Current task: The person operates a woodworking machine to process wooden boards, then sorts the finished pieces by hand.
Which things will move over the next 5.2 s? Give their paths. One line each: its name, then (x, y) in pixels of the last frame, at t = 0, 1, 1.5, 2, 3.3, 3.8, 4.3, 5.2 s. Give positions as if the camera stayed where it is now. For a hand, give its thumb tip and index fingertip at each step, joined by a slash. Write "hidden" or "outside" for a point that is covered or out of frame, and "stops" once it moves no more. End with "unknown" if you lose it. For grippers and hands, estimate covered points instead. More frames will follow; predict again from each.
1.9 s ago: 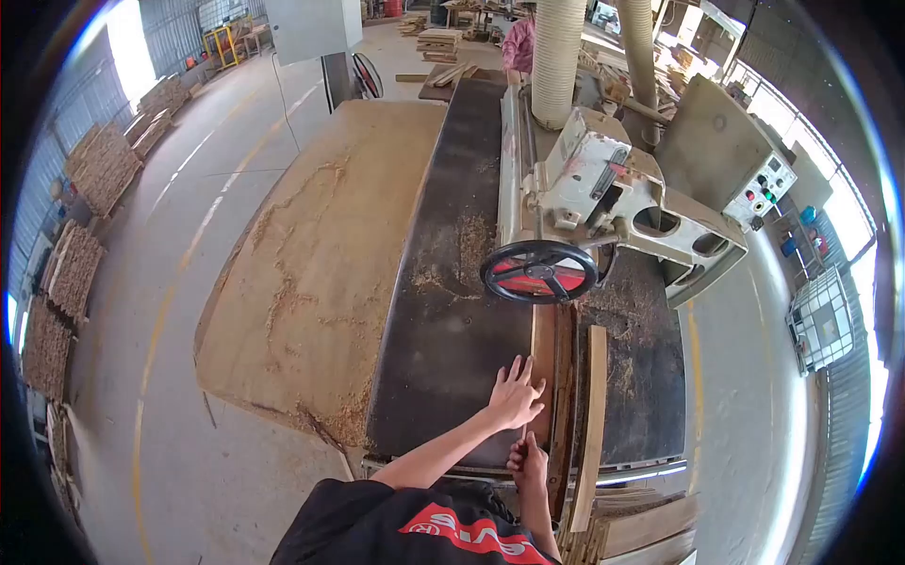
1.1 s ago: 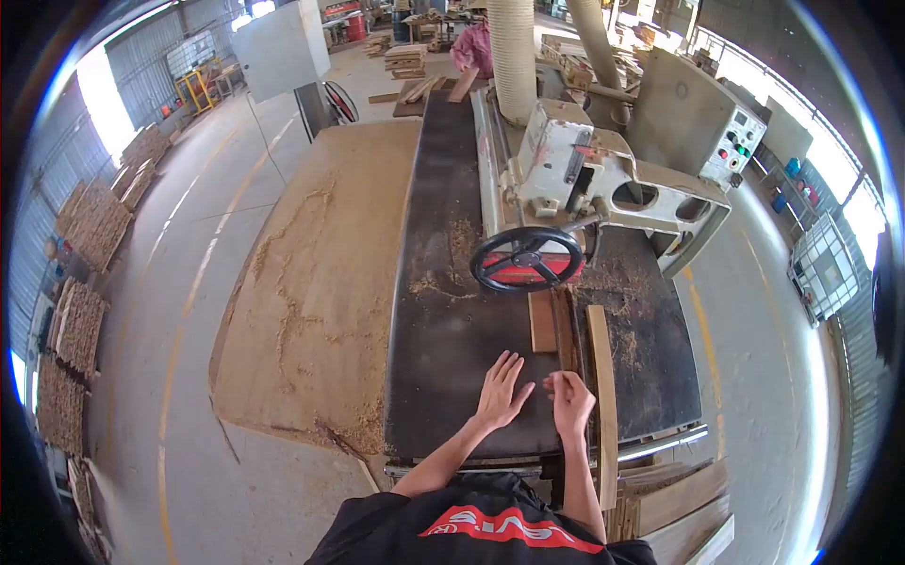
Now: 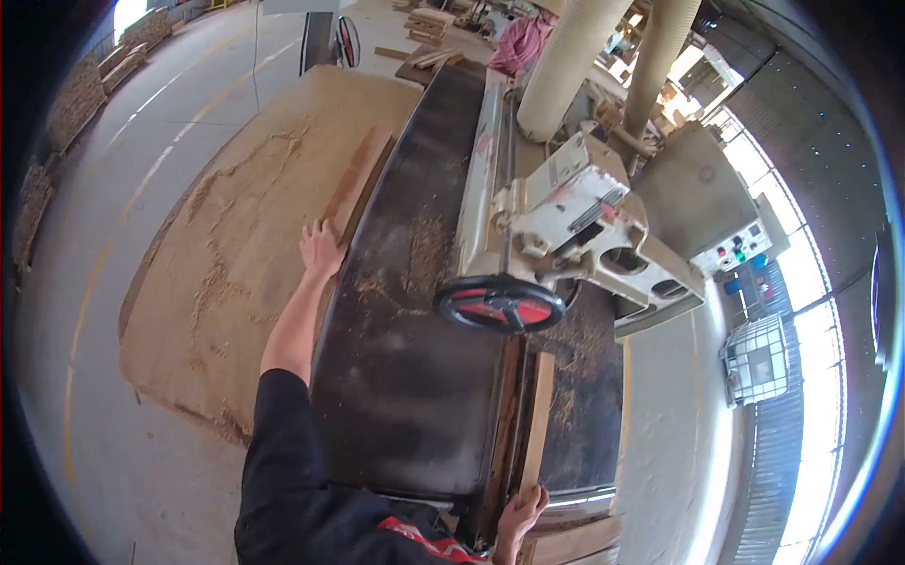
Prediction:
narrow reddish wooden plank: (353, 191) (371, 470) (481, 504) (515, 492) (486, 368) (486, 368) hidden hidden
pale two-tone wooden plank: hidden hidden hidden hidden (329, 212) (333, 209) (300, 344) (390, 456)
left hand: (340, 241)/(328, 218) (333, 468)/(376, 469) (450, 550)/(438, 505) (452, 542)/(469, 502) (375, 293)/(354, 276) (334, 278)/(303, 257) (268, 405)/(302, 400) (384, 531)/(359, 491)

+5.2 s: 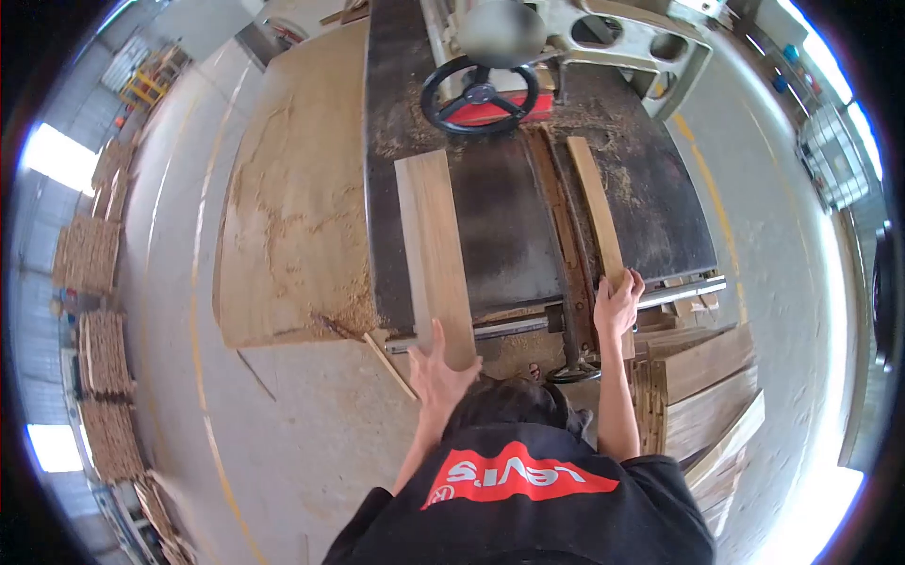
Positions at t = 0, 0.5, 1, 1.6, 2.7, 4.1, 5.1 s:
pale two-tone wooden plank: (436, 257) (502, 244) (526, 208) (516, 188) (515, 153) hidden hidden
bunch of wide light wooden boards: (725, 441) (725, 441) (725, 441) (725, 441) (725, 441) (725, 441) (755, 491)
left hand: (475, 362)/(433, 318) (546, 361)/(537, 306) (543, 332)/(546, 274) (537, 278)/(534, 221) (530, 244)/(533, 196) (534, 417)/(520, 410) (645, 444)/(638, 444)
right hand: (607, 279)/(627, 271) (610, 282)/(628, 271) (609, 282)/(629, 270) (607, 281)/(628, 267) (622, 356)/(648, 355) (529, 511)/(524, 507) (686, 496)/(691, 511)

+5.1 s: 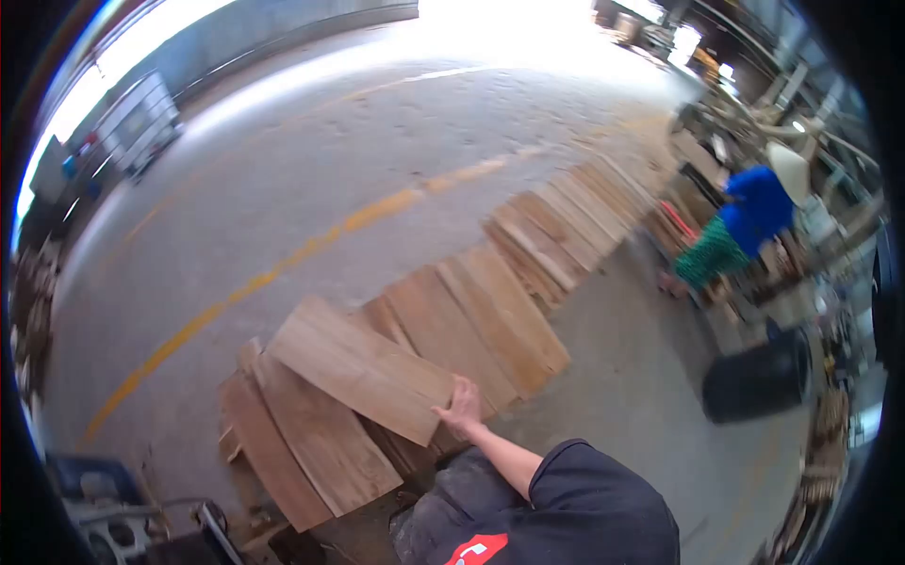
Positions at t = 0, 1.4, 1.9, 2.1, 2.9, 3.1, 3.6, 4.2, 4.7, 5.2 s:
bunch of wide light wooden boards: (363, 367) (335, 419) (334, 428) (345, 420) (373, 444) (377, 446) (377, 447) (413, 465) (331, 520) (246, 559)
left hand: (384, 521)/(390, 518) (344, 516)/(364, 511) (350, 499)/(364, 487) (352, 497)/(367, 492) (357, 519)/(371, 513) (356, 520)/(374, 518) (357, 516)/(381, 520) (389, 550)/(400, 536) outside outside
right hand: (433, 408)/(454, 376) (369, 459)/(385, 446) (295, 379)/(302, 360) (275, 359)/(280, 333) (330, 368)/(354, 344) (348, 367)/(371, 344) (346, 365)/(357, 364) (394, 364)/(406, 353) (352, 416)/(353, 404) (254, 528)/(268, 509)

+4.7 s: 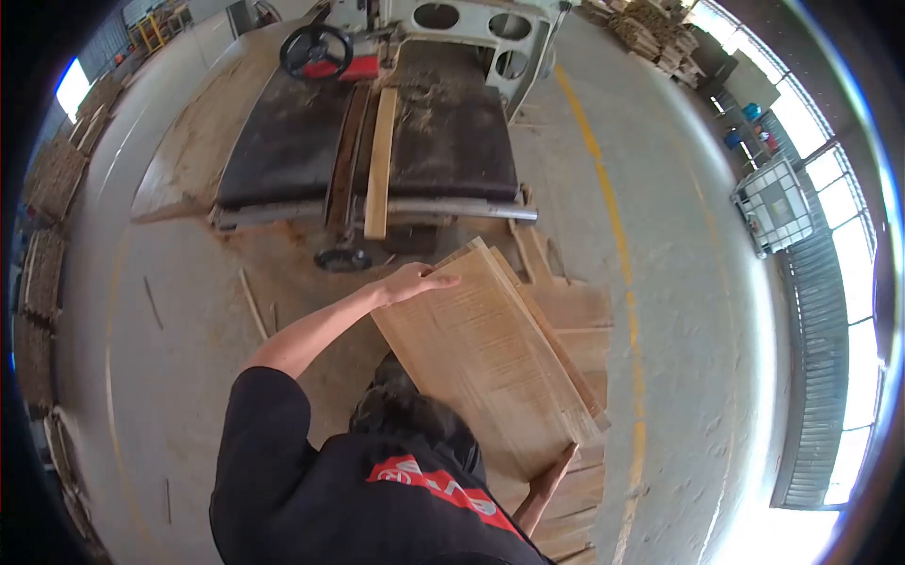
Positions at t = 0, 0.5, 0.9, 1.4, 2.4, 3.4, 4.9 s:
bunch of wide light wooden boards: (488, 360) (478, 230) (437, 182) (427, 158) (419, 151) stops
wide brown wooden board: (568, 305) (568, 305) (568, 305) (568, 305) (543, 310) (541, 309) (549, 332)
light rough-edged wooden board: (549, 346) (549, 346) (549, 346) (549, 346) (549, 346) (549, 346) (553, 367)
left hand: (458, 282)/(446, 280) (472, 134)/(447, 123) (453, 96)/(450, 76) (444, 125)/(442, 109) stops
right hand: (576, 447)/(567, 435) (541, 304)/(532, 312) (469, 249)/(455, 261) (470, 288)/(496, 297) (485, 324)/(467, 332) (488, 330)/(472, 329) (497, 364)/(490, 362)

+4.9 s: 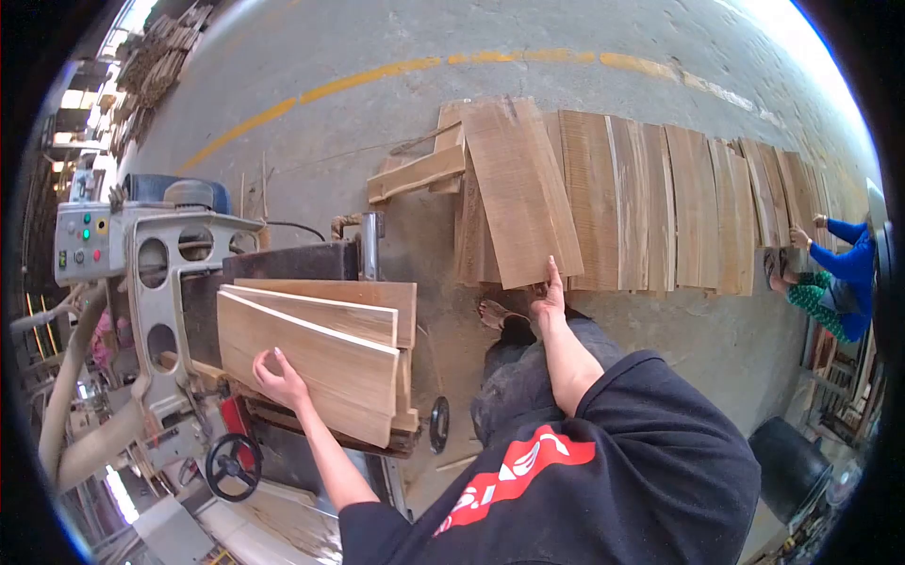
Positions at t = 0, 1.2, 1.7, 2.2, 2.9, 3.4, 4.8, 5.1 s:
wide brown wooden board: (512, 191) (595, 274) (355, 367) (288, 400) (289, 442) (358, 555) (303, 488) (291, 488)
light rough-edged wooden board: (557, 191) (622, 208) (462, 199) (369, 263) (293, 326) stops
left hand: (275, 347)/(266, 350) (544, 228)/(573, 220) (266, 392)/(288, 326) (233, 385)/(253, 369) (310, 453)/(308, 429) (368, 539)/(362, 531) (393, 478)/(349, 489) (371, 482)/(329, 484)
right hand: (549, 258)/(544, 260) (695, 329)/(692, 323) (614, 276)/(594, 249) (371, 367)/(380, 352) (352, 401)/(348, 371) (427, 508)/(387, 503) (387, 464)/(392, 462) (362, 459)/(378, 465)

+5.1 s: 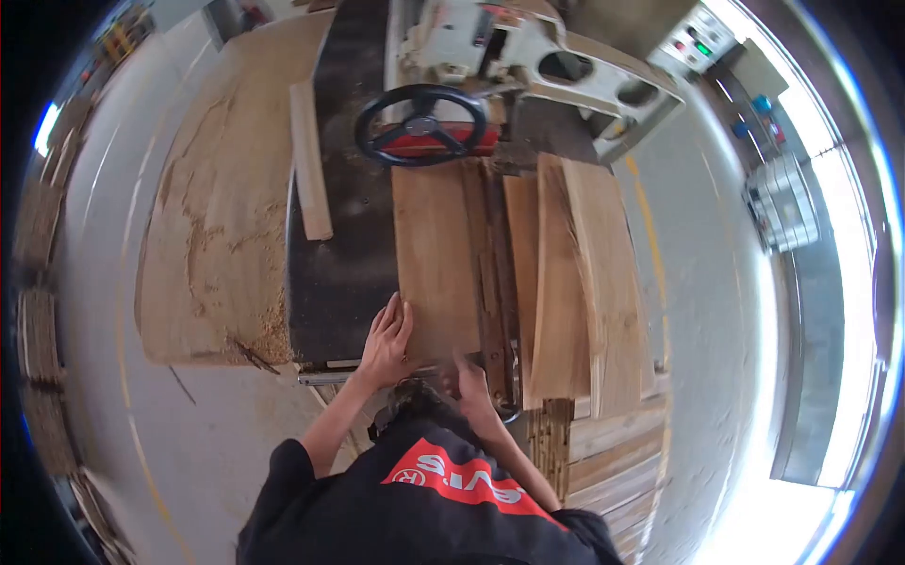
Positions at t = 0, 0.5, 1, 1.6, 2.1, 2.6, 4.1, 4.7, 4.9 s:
wide brown wooden board: (436, 258) (417, 214) (424, 188) (424, 188) hidden hidden hidden hidden hidden
light rough-edged wooden board: (611, 282) (611, 282) (611, 282) (611, 282) (611, 282) (611, 282) (598, 284) (453, 324) (423, 316)
narrow pale wooden strip: (308, 160) (308, 160) (321, 173) (391, 288) (448, 283) (455, 258) hidden hidden hidden
left hand: (421, 359)/(409, 301) (384, 256)/(368, 203) (324, 199)/(318, 183) (385, 307)/(412, 305) (438, 315)/(439, 310) (454, 273)/(455, 279) (413, 308)/(409, 309) (403, 355)/(392, 323) (463, 461)/(419, 380)
right hand: (457, 346)/(444, 364) (455, 281)/(445, 300) (425, 291)/(419, 299) (433, 406)/(447, 374) (466, 384)/(455, 401) (459, 342)/(452, 362) (575, 374)/(622, 329) (504, 385)/(473, 378) (462, 385)/(440, 368)

